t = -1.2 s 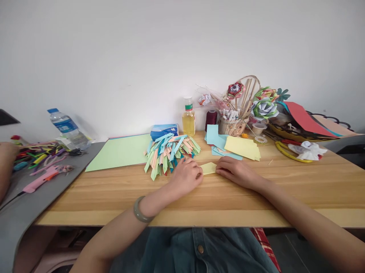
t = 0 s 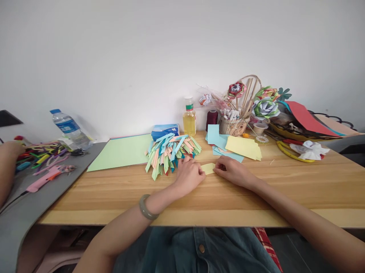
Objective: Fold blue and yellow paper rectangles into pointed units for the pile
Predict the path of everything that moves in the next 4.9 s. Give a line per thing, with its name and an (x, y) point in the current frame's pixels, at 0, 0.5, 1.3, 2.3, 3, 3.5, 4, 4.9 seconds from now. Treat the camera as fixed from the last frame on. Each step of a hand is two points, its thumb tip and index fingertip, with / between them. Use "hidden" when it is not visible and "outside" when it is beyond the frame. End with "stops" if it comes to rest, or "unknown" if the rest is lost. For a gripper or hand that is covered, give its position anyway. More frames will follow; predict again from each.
left hand: (201, 172)/(200, 176) (200, 171)/(205, 168) (199, 174)/(206, 178) (202, 173)/(202, 167) (200, 171)/(203, 175) (203, 178)/(201, 174) (201, 177)/(201, 178) (198, 173)/(199, 177)
right hand: (216, 169)/(218, 171) (218, 167)/(217, 168) (220, 167)/(221, 169) (217, 182)/(210, 186) (218, 173)/(212, 170) (219, 171)/(216, 173) (217, 168)/(218, 173) (215, 168)/(218, 172)

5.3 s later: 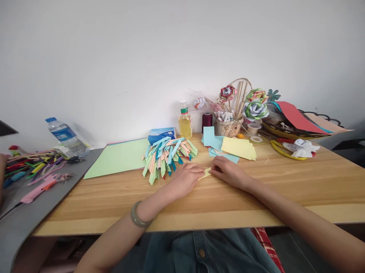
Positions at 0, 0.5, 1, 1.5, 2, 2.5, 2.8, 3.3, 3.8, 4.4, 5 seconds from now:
left hand: (198, 177)/(206, 175) (208, 191)/(210, 181) (202, 191)/(210, 181) (203, 193)/(210, 182) (203, 193)/(209, 182) (203, 191)/(201, 185) (205, 183)/(200, 183) (198, 172)/(201, 175) (199, 175)/(201, 177) (196, 174)/(202, 174) (196, 176)/(205, 175)
right hand: (211, 170)/(214, 173) (213, 166)/(215, 170) (213, 166)/(215, 170) (213, 166)/(215, 169) (218, 185)/(205, 173) (217, 181)/(209, 174) (212, 173)/(211, 176) (208, 168)/(209, 171) stops

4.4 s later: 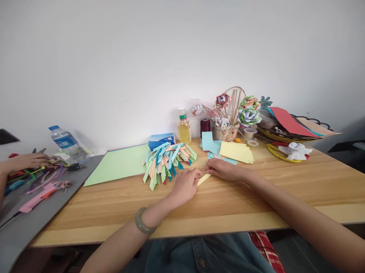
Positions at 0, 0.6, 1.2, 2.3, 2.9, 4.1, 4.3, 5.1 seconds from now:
yellow paper folded into a pointed unit: (204, 178) (205, 178) (204, 178) hidden hidden (199, 168) (196, 168) (197, 171)
left hand: (195, 179)/(202, 178) (196, 181)/(204, 179) (191, 190)/(198, 184) (195, 185)/(195, 189) (196, 176)/(197, 176) (197, 164)/(197, 168) (200, 168)/(198, 170) (197, 163)/(197, 168)
right hand: (208, 171)/(210, 174) (209, 171)/(211, 174) (209, 170)/(211, 172) (201, 183)/(200, 183) (201, 176)/(200, 178) (200, 168)/(205, 176) (199, 170)/(203, 178) (200, 172)/(203, 179)

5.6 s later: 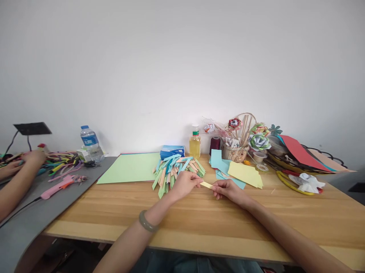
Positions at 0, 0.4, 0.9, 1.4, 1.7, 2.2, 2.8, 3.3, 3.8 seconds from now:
yellow paper folded into a pointed unit: (206, 185) (207, 185) (182, 157) (173, 162) stops
yellow paper rectangle: hidden hidden hidden hidden hidden (241, 167) (211, 181) (209, 191) (210, 191)
stack of yellow paper rectangles: (245, 174) (245, 174) (245, 174) (242, 173) (242, 172) (234, 172) (243, 174) stops
left hand: (202, 180)/(201, 186) (199, 180)/(200, 185) (174, 159)/(176, 161) (163, 150)/(165, 156) (171, 154)/(172, 161) (193, 171)/(194, 176) (208, 193)/(210, 176) (210, 204)/(206, 198) (203, 195)/(204, 198)
right hand: (211, 188)/(214, 195) (214, 187)/(212, 191) (225, 173)/(227, 178) (242, 172)/(244, 169) (248, 180)/(249, 173) (241, 173)/(240, 175) (220, 187)/(214, 187) (215, 194)/(211, 196) (217, 193)/(216, 196)

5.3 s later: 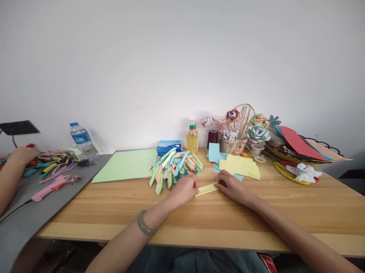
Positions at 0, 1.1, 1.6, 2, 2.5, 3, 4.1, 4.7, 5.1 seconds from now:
yellow paper rectangle: (206, 190) (206, 190) (210, 189) (212, 187) (205, 175) (208, 187) (211, 185) (204, 178) (202, 167)
left hand: (195, 190)/(197, 189) (193, 189)/(204, 190) (201, 193)/(207, 195) unknown
right hand: (216, 183)/(220, 186) (217, 184)/(220, 186) (219, 183)/(217, 182) (225, 185)/(217, 182) (209, 170)/(205, 168) (204, 177)/(199, 167) (204, 177)/(203, 177) (204, 176)/(204, 178) (213, 169)/(214, 167)

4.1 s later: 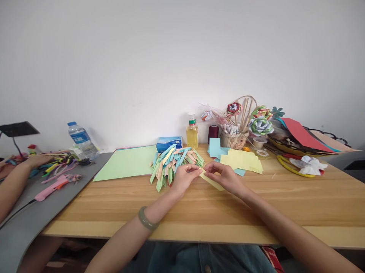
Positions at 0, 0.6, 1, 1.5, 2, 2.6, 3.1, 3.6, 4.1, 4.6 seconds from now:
yellow paper rectangle: (212, 180) (205, 174) (203, 162) (204, 160) (206, 160) (206, 160) (207, 161) (212, 179) stops
left hand: (203, 170)/(202, 171) (199, 166)/(198, 167) (190, 158)/(188, 159) (191, 159)/(189, 159) (191, 159)/(189, 159) (191, 160)/(189, 159) (192, 161)/(191, 160) (200, 183)/(201, 187) (199, 188)/(201, 191) (199, 189)/(200, 191)
right hand: (204, 173)/(204, 173) (205, 172)/(205, 173) (214, 164)/(215, 162) (219, 159)/(219, 158) (220, 159)/(218, 157) (221, 159)/(221, 161) (221, 157)/(220, 160) (223, 169)/(220, 171) (222, 173)/(218, 174) (221, 172)/(217, 172)

